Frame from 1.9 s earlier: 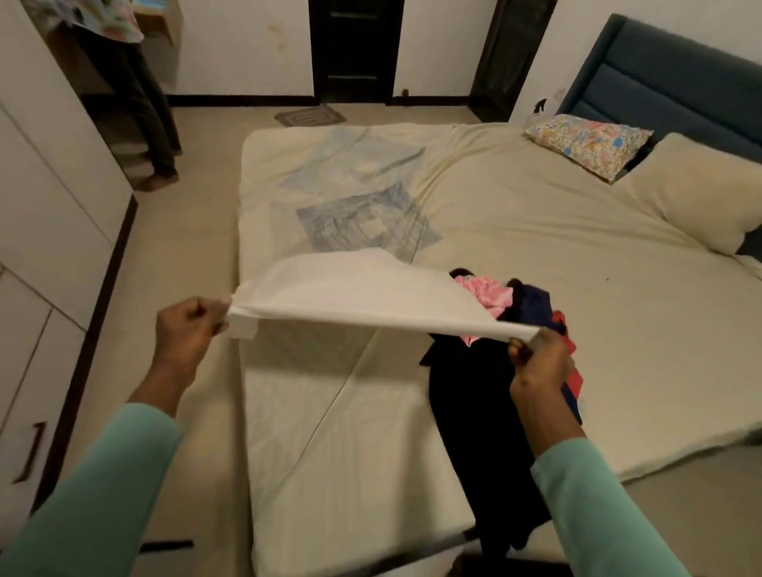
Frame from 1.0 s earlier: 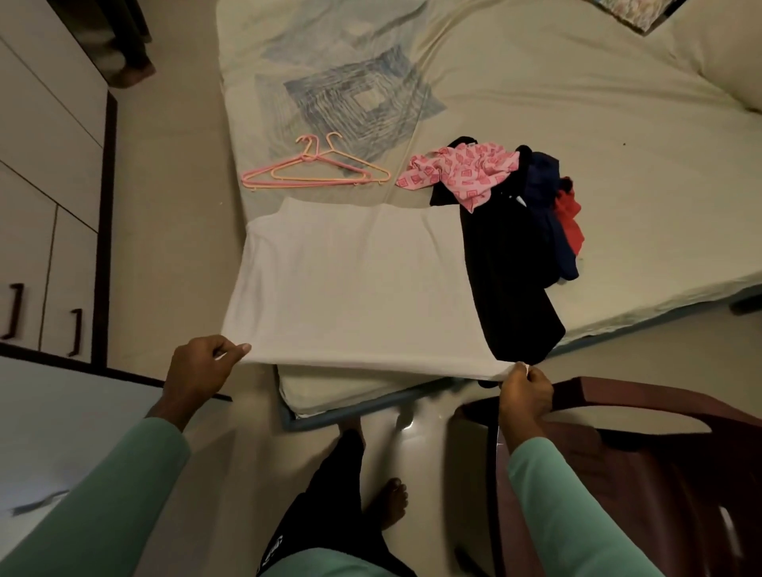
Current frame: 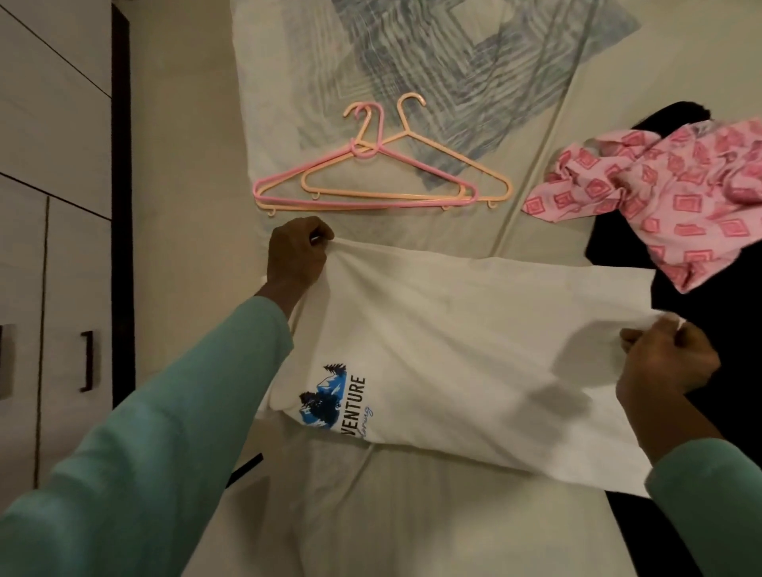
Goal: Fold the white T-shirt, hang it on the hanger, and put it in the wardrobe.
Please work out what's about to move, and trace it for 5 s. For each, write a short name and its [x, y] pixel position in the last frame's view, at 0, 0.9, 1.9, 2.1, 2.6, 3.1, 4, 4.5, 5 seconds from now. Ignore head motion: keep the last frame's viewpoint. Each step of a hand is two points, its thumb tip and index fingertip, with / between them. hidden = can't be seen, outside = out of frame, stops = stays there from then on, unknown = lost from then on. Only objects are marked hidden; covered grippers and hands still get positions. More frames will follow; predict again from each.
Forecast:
white T-shirt: [464, 357] [458, 355] hidden hidden outside [514, 481] [548, 455] [533, 479] outside
right hand: [678, 317]/[648, 326] [642, 280]/[640, 275] unknown

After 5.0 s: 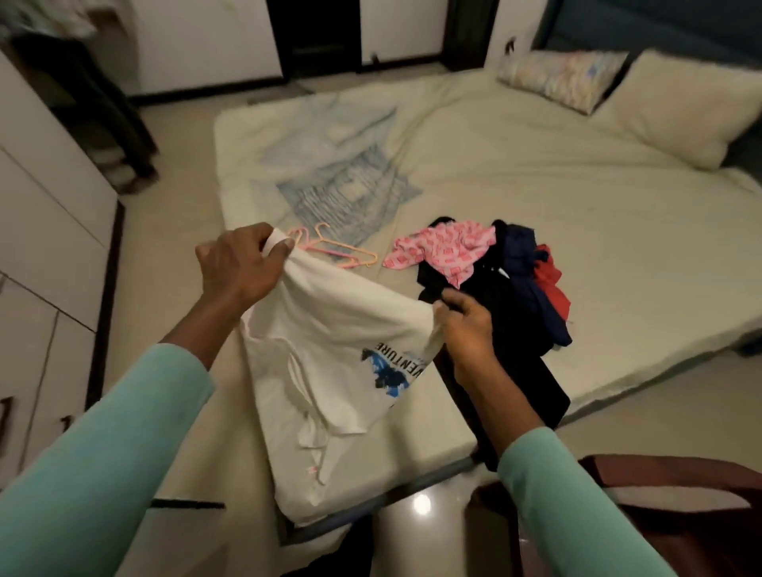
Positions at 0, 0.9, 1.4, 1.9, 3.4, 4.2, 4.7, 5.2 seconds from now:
white T-shirt: [339, 339] [335, 328] [319, 322] [328, 313] [335, 366] [404, 432] [357, 349] [357, 345]
left hand: [287, 236]/[274, 253] [192, 224]/[188, 205] [190, 234]/[178, 170] [198, 210]/[208, 191] [194, 266]/[198, 242] [297, 376]/[283, 370] [285, 296]/[282, 299] [296, 289]/[293, 279]
right hand: [438, 303]/[441, 291] [431, 209]/[427, 188] [402, 256]/[392, 235] [428, 255]/[425, 249] [480, 293]/[459, 277] [520, 308]/[510, 310] [403, 270]/[397, 274] [381, 276]/[383, 276]

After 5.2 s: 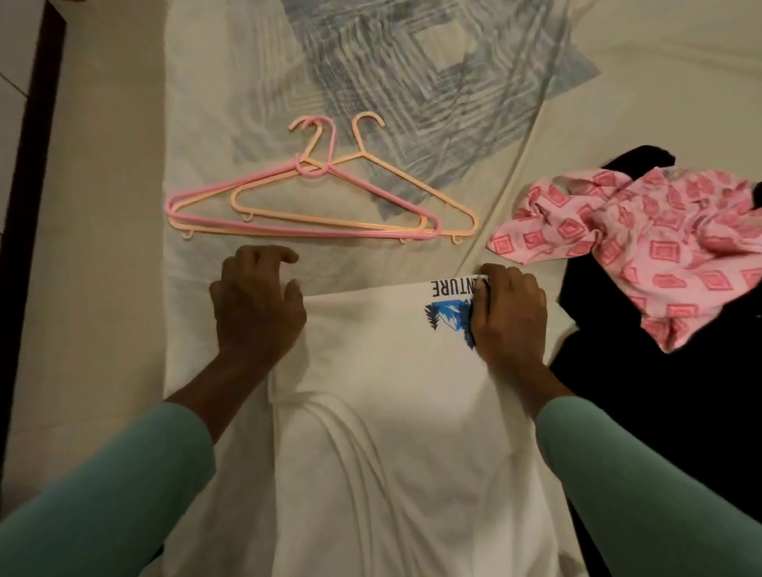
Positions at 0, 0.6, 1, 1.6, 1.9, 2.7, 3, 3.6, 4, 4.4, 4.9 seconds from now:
white T-shirt: [405, 428] [402, 403] [418, 426] [420, 448] [460, 524] outside outside outside outside outside hidden
pink plastic hanger: [307, 200] [314, 191] [387, 250] [384, 285] [405, 357] [424, 483] [424, 483] [424, 483] [404, 438] outside hidden
left hand: [292, 286]/[288, 260] [329, 222]/[339, 219] [415, 295]/[419, 289] [413, 299]/[403, 276] [435, 390]/[443, 373] outside outside [334, 500]/[313, 464] [335, 428]/[327, 424] outside unknown
right hand: [485, 282]/[484, 279] [485, 284]/[486, 279] [504, 283]/[501, 275] [511, 285]/[526, 276] [530, 340]/[534, 337] outside outside [537, 516]/[543, 493] [527, 471]/[531, 481] [509, 545]/[499, 536] unknown

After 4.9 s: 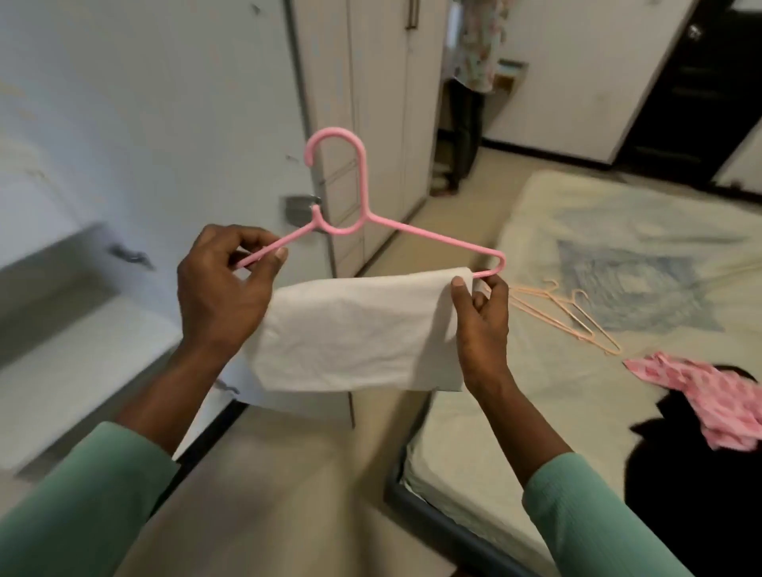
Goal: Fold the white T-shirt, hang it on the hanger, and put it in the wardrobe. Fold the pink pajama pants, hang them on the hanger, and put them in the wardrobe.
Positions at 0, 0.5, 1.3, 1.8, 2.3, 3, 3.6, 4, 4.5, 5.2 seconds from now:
white T-shirt: [363, 333] outside outside hidden outside hidden hidden hidden hidden hidden
pink plastic hanger: [351, 246] outside hidden hidden hidden hidden hidden hidden hidden hidden
left hand: [263, 245]/[257, 236] outside unknown
right hand: [450, 275]/[465, 264] outside unknown

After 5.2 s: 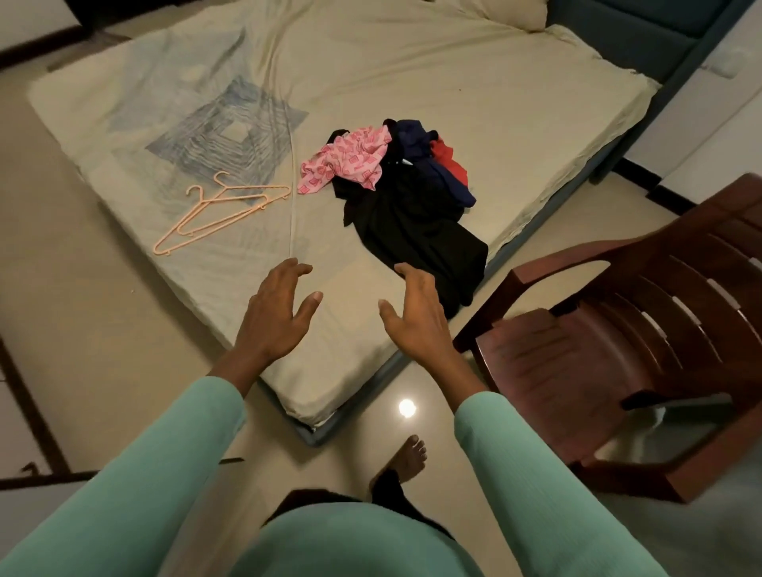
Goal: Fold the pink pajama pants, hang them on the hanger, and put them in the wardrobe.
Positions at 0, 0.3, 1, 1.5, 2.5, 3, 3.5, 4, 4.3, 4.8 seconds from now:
pink patterned pajama pants: [350, 157] [350, 157] [350, 157] [353, 150] [388, 146] [388, 194] [275, 148] [269, 138] [267, 125] [314, 124]
left hand: [319, 289]/[310, 267] [346, 243]/[336, 225] [344, 204]/[332, 200] [343, 215]/[333, 206] [356, 118]/[364, 111] [352, 130]/[341, 126] [239, 40]/[230, 12] [199, 55]/[213, 33] [176, 36]/[185, 21] outside/[196, 18]
right hand: [382, 300]/[398, 264] [399, 240]/[409, 216] [357, 174]/[353, 154] [337, 139]/[336, 142] [386, 88]/[383, 60] [380, 65]/[367, 15] [298, 67]/[275, 12] [328, 21]/outside [303, 34]/[273, 21] outside

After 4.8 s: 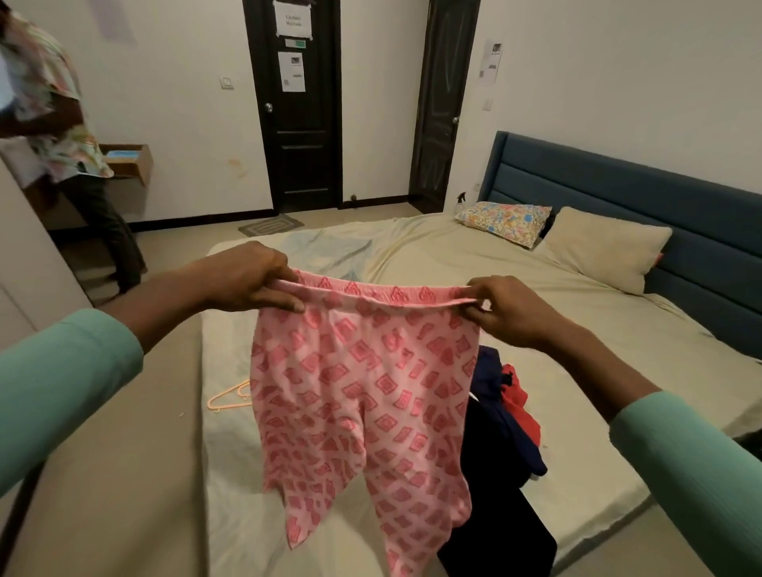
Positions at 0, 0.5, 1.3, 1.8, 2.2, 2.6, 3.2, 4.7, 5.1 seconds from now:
pink patterned pajama pants: [363, 399] [423, 377] [447, 459] [438, 469] [442, 476] [443, 474] [407, 484] [428, 463] outside
left hand: [307, 304]/[299, 298] [330, 258]/[341, 247] [449, 337]/[445, 333] [442, 365]/[455, 351] [438, 408]/[427, 394] [433, 390]/[426, 372] [423, 387]/[426, 370] [355, 437]/[356, 434] [430, 561]/[432, 565]
right hand: [462, 309]/[451, 307] [537, 257]/[518, 255] [452, 342]/[443, 338] [459, 363]/[451, 351] [488, 365]/[481, 375] [502, 363]/[492, 375] [419, 391]/[414, 364] [542, 403]/[554, 390] [583, 428]/[596, 409]

